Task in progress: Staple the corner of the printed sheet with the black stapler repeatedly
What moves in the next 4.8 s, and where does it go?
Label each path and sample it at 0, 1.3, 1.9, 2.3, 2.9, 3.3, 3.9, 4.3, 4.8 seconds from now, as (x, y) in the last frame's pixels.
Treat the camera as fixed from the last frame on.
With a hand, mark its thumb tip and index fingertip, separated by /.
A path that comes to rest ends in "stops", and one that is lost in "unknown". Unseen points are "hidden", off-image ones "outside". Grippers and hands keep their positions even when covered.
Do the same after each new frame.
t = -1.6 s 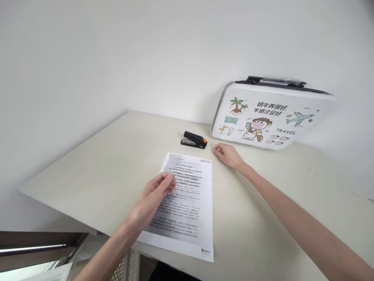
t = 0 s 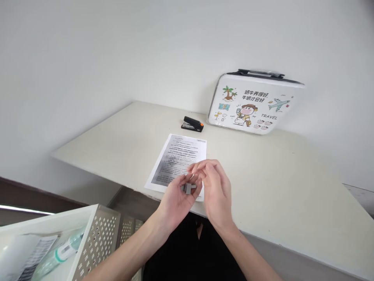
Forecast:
red and white staple box: hidden hidden (100, 262) (92, 267) (46, 273) (103, 237) (181, 210) (195, 207) (208, 194)
small staple strip pieces: (188, 188) (87, 269) hidden hidden hidden hidden hidden hidden hidden
left hand: (189, 175)/(188, 173) (80, 257)/(86, 268) (93, 272)/(93, 269) (84, 278)/(87, 270) outside/(45, 272) (88, 263)/(97, 231) (172, 220)/(183, 201) (187, 219)/(198, 201) (203, 204)/(210, 190)
right hand: (207, 163)/(197, 173) (208, 197)/(210, 201) (207, 197)/(209, 200) unknown

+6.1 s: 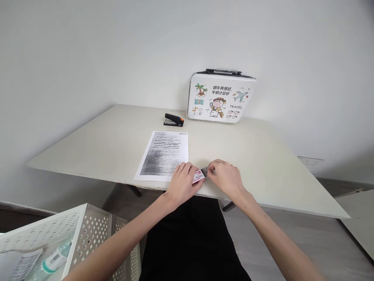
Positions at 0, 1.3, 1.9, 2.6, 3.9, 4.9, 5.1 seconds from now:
right hand: (213, 170)/(211, 175) (211, 171)/(210, 175) (210, 170)/(208, 175) (217, 163)/(216, 166) (210, 169)/(209, 174) stops

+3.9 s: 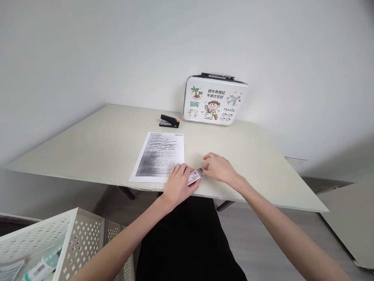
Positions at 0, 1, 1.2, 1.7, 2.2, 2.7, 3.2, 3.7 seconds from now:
bunch of silver staple strips: hidden hidden hidden hidden (203, 167) (218, 162) stops
right hand: (206, 170)/(205, 174) (207, 169)/(206, 173) (207, 169)/(206, 174) (201, 172)/(205, 177) (206, 168)/(206, 173) (222, 161)/(223, 165) (222, 161)/(221, 162) (203, 172)/(201, 168)

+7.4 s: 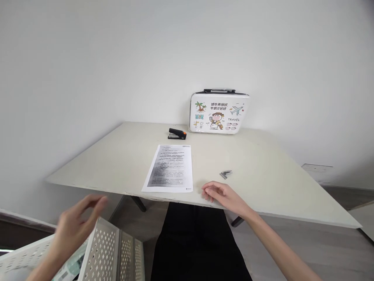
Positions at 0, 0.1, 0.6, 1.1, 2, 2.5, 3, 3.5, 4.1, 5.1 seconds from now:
printed paper sheet: (170, 167) (170, 167) (172, 165) (190, 158) (193, 153) stops
bunch of silver staple strips: (226, 173) (226, 173) (226, 173) (223, 159) (219, 151) (219, 151) (219, 152) (220, 153) (222, 155) (224, 153)
left hand: (117, 196)/(115, 197) (138, 185)/(137, 188) (185, 167)/(185, 157) (200, 161)/(201, 155) (200, 154)/(203, 152) stops
right hand: (206, 189)/(202, 192) (207, 188)/(203, 192) (241, 172)/(239, 174) (224, 161)/(221, 161) (222, 150)/(221, 154) (222, 151)/(220, 154) (223, 149)/(222, 156) (223, 152)/(223, 152) (224, 158)/(223, 155) (223, 156)/(221, 153)

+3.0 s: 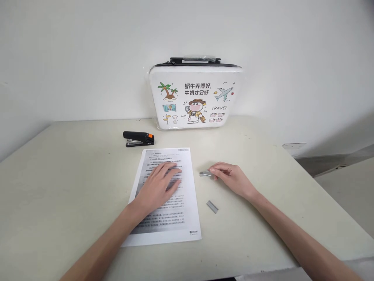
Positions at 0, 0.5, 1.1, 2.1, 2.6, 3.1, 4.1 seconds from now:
bunch of silver staple strips: (206, 174) (207, 175) (209, 176) (212, 173) (212, 173) (213, 175) (197, 178)
left hand: (178, 180)/(181, 173) (178, 180)/(182, 173) (178, 180)/(182, 173) (176, 179)/(179, 172) (204, 175)/(202, 172) (201, 179)/(197, 175) (174, 191)/(176, 177)
right hand: (210, 169)/(209, 176) (211, 174)/(211, 170) (213, 182)/(211, 174) (212, 177)/(208, 171) (213, 178)/(210, 171) (218, 189)/(213, 170) (192, 183)/(191, 170)

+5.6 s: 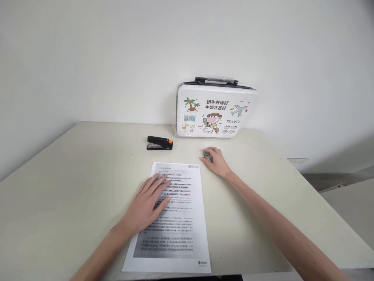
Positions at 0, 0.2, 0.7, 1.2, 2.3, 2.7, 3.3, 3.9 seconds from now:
bunch of silver staple strips: (207, 156) (201, 155) (192, 155) (191, 157) (189, 156) stops
left hand: (169, 199)/(172, 183) (170, 200)/(173, 184) (169, 200)/(173, 184) (170, 200)/(174, 185) (169, 200)/(174, 186) (169, 201)/(174, 186) (169, 201)/(174, 187) (158, 144)/(157, 138)
right hand: (201, 158)/(202, 152) (195, 158)/(196, 151) (194, 161)/(192, 150) (199, 159)/(196, 156) (185, 160)/(184, 152) (189, 162)/(187, 154) (191, 160)/(191, 153) (229, 181)/(226, 180)

